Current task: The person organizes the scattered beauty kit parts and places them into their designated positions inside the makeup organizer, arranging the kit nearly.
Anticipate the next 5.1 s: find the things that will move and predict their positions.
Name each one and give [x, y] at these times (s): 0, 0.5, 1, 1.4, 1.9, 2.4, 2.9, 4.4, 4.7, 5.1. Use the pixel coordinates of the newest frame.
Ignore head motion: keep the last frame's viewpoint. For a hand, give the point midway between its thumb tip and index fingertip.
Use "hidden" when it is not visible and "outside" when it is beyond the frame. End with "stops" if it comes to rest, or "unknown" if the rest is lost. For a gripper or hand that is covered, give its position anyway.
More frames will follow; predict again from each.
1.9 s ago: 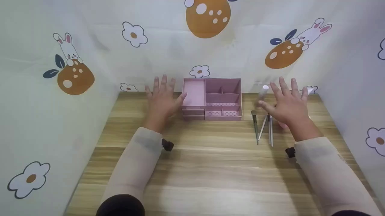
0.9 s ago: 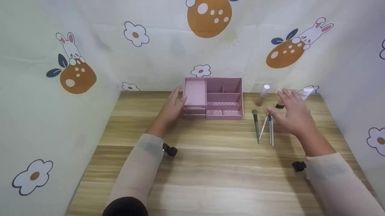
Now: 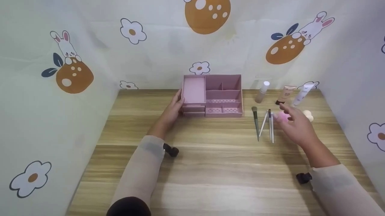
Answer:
white makeup brush with gray tip: [273, 128] [273, 128] [273, 128] [273, 129] [276, 129] [278, 129] [279, 129] [238, 100] [226, 94] [210, 88]
right hand: [275, 110] [273, 120] [269, 127] [269, 128] [272, 129] [273, 131] [275, 130] [236, 103] [223, 97] [207, 90]

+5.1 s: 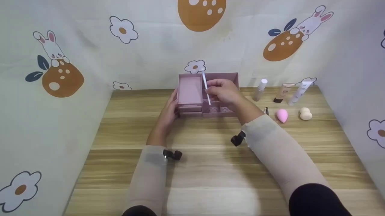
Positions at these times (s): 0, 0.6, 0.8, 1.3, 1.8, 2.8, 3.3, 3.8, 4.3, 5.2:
white makeup brush with gray tip: [206, 88] [186, 82] [182, 85] [181, 89] stops
right hand: [203, 90] [183, 85] [180, 86] [179, 93] [178, 94] [189, 83] [215, 86] [247, 94] [260, 100] [268, 115]

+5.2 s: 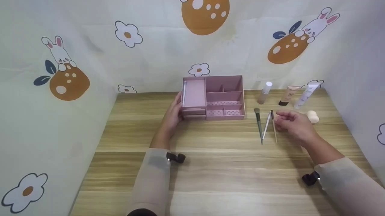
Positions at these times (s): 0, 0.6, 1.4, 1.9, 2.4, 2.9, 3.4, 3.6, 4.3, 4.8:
beige makeup brush with dark tip: [274, 127] [274, 127] [275, 127] [277, 126] [274, 119] [267, 112] [258, 105] [254, 102] [229, 93] [210, 90]
right hand: [273, 118] [272, 129] [272, 130] [273, 129] [271, 121] [264, 115] [254, 109] [250, 106] [226, 97] [207, 94]

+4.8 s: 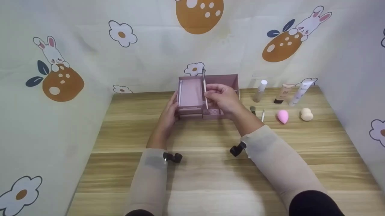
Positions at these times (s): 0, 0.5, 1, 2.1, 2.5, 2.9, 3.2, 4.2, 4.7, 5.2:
beige makeup brush with dark tip: [205, 89] [193, 86] [184, 85] [182, 92] stops
right hand: [202, 93] [190, 89] [183, 88] [182, 97] [181, 98] [181, 93] [183, 88] [221, 98] [246, 106] [257, 111]

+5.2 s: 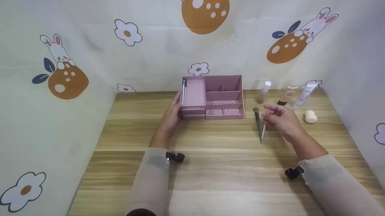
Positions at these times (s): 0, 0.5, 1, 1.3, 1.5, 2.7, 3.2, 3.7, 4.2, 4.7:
slim white makeup pencil: [264, 128] [264, 128] [264, 128] [265, 125] [266, 125] [267, 124] [266, 123] [266, 120] [260, 112] [246, 107]
right hand: [261, 113] [264, 117] [263, 123] [262, 124] [262, 125] [263, 125] [262, 126] [262, 120] [258, 113] [243, 108]

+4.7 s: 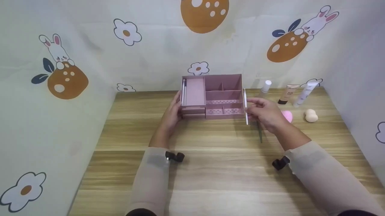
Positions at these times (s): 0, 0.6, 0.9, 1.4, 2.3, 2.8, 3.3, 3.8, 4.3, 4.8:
slim white makeup pencil: [246, 106] [226, 100] [215, 96] [201, 91] [189, 87] [188, 90] [188, 91] stops
right hand: [243, 107] [223, 101] [212, 97] [199, 91] [187, 86] [186, 91] [186, 94] [187, 92] [188, 91] [189, 86]

